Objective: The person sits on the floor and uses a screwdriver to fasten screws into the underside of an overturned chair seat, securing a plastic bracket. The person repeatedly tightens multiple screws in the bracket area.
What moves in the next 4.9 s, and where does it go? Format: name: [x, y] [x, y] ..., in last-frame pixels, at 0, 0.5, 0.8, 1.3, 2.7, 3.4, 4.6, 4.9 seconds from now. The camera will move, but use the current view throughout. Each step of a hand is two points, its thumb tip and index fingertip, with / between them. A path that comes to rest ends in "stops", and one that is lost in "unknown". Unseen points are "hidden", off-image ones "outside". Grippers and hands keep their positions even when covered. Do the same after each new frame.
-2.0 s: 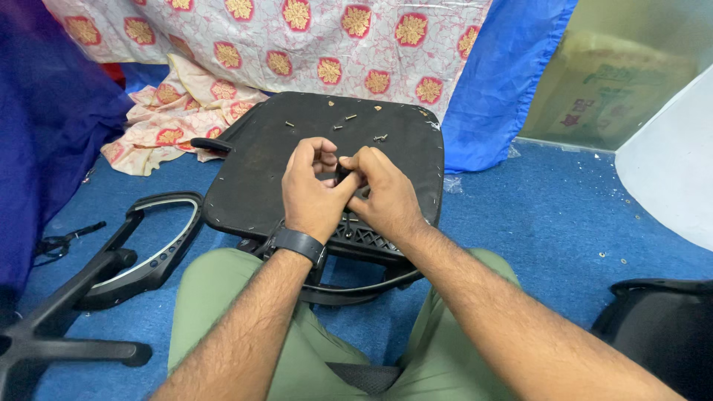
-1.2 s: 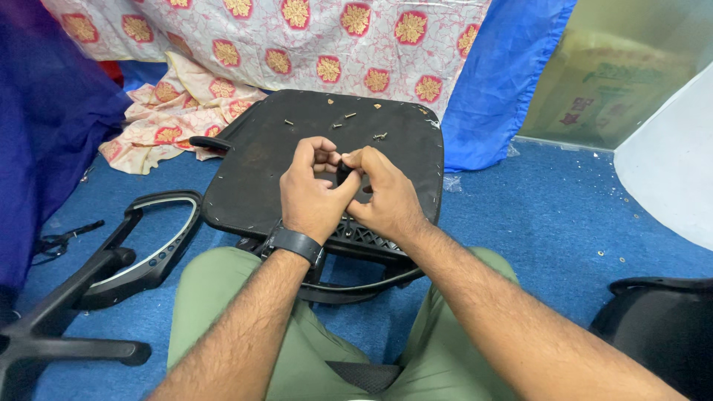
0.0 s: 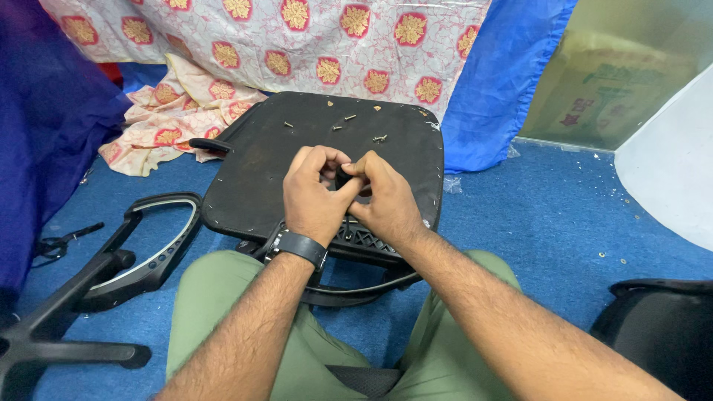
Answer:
left hand: [358, 176]/[345, 164] [355, 176]/[343, 163] [354, 175]/[332, 169] [360, 177]/[339, 134] [358, 178]/[341, 158] [358, 181]/[338, 151] [351, 181]/[337, 171] [363, 187]/[346, 165]

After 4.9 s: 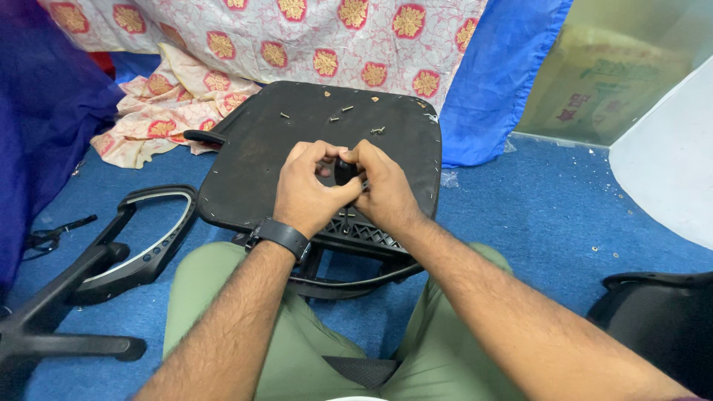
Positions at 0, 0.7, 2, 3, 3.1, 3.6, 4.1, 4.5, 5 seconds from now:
left hand: [360, 179]/[342, 157] [351, 172]/[339, 152] [358, 171]/[342, 155] [361, 170]/[348, 149] [359, 170]/[347, 144] [356, 169]/[343, 157] [359, 170]/[351, 142] [327, 180]/[336, 157] [330, 236]/[334, 245]

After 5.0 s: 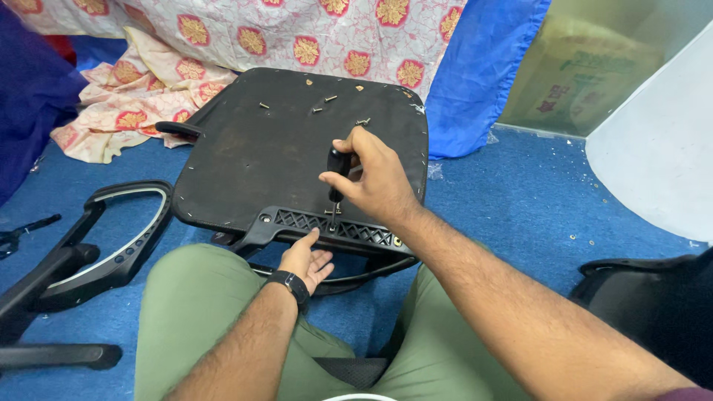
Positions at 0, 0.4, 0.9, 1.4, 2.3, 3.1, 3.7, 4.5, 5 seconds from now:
black-handled screwdriver: [338, 183] [338, 182] [331, 184] [328, 183] [342, 176] [351, 180] [399, 165] [394, 187] [399, 189]
silver screw: [332, 227] [331, 228] [331, 227] [328, 224] [331, 223] [330, 222] [318, 232] stops
left hand: [317, 231]/[320, 240] [322, 231]/[325, 236] [325, 230]/[320, 234] [331, 232]/[323, 236] [331, 232]/[321, 236] [331, 232]/[319, 235] [312, 224]/[305, 233] [316, 216]/[306, 202] [319, 211]/[301, 200]
right hand: [324, 176]/[346, 151] [333, 176]/[345, 147] [314, 185]/[337, 161] [325, 180]/[326, 151] [333, 175]/[350, 148] [336, 174]/[367, 156] [387, 152]/[407, 130] [386, 190]/[401, 158] [392, 196]/[408, 164]

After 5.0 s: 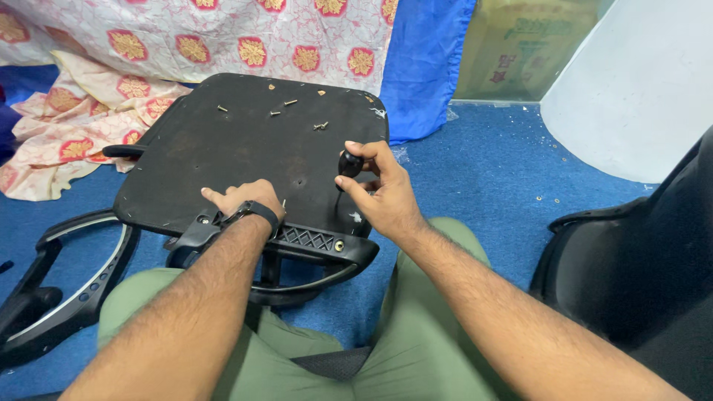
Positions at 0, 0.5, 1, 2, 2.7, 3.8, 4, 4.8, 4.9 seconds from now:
black-handled screwdriver: [346, 175] [351, 173] [348, 178] [408, 222] [329, 290] [323, 350] [325, 351] [411, 201] [406, 201]
silver screw: hidden [280, 209] [330, 239] [336, 219] [316, 217] hidden hidden hidden hidden
left hand: [279, 210]/[260, 202] [275, 208]/[273, 205] [326, 237]/[323, 231] [329, 220]/[330, 214] [311, 218]/[307, 208] [300, 209]/[316, 207] [316, 203]/[324, 205] [322, 198]/[331, 194] [319, 196]/[331, 193]
right hand: [340, 183]/[351, 150] [347, 182]/[360, 151] [344, 185]/[357, 155] [394, 201]/[385, 195] [333, 299]/[360, 298] [324, 344]/[338, 332] [330, 352]/[338, 339] [391, 188]/[399, 201] [387, 204]/[392, 204]

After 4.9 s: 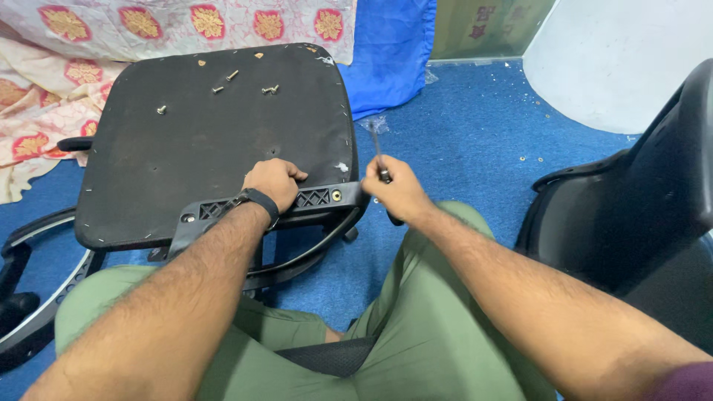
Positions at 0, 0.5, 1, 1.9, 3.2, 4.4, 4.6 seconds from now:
black-handled screwdriver: [384, 176] [379, 193] [358, 218] [353, 219] [362, 225] [355, 225] [361, 215]
black chair seat with armrests: [222, 143] [228, 137] [241, 144] [241, 146] [241, 151] [230, 152] [221, 150]
silver screw: hidden [299, 189] [214, 215] hidden [277, 239] hidden hidden
left hand: [291, 178]/[305, 174] [289, 187]/[295, 184] [203, 218]/[206, 212] [210, 213]/[214, 205] [270, 237]/[268, 229] [282, 241]/[286, 233] [291, 238]/[299, 229]
right hand: [364, 181]/[370, 181] [349, 222]/[348, 182] [322, 191]/[340, 205] [314, 203]/[333, 216] [324, 204]/[343, 212] [319, 208]/[340, 203] [329, 198]/[352, 185]

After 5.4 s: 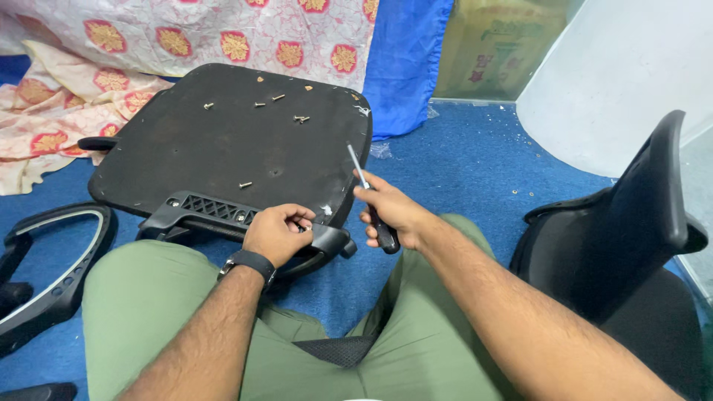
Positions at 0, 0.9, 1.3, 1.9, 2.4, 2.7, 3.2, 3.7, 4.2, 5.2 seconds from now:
black-handled screwdriver: [373, 208] [350, 162] [340, 173] [331, 179] [324, 185] [327, 179] [331, 175] [335, 175] [361, 171] [374, 209]
silver screw: [303, 228] [306, 224] [312, 231] [313, 229] [313, 228] [313, 226] [314, 221] [316, 216] [318, 211] [325, 214]
left hand: [308, 234]/[312, 217] [315, 233]/[306, 216] [313, 232]/[303, 197] [313, 233]/[310, 207] [313, 234]/[313, 216] [316, 231]/[310, 223] [325, 226]/[316, 216] [327, 218]/[315, 216] [320, 205]/[314, 205] [319, 211]/[320, 205]
right hand: [357, 195]/[356, 175] [350, 160]/[371, 116] [336, 173]/[343, 125] [321, 183]/[324, 128] [312, 187]/[314, 133] [317, 184]/[314, 131] [324, 175]/[324, 124] [327, 176]/[325, 126] [358, 162]/[378, 119] [385, 222]/[384, 208]

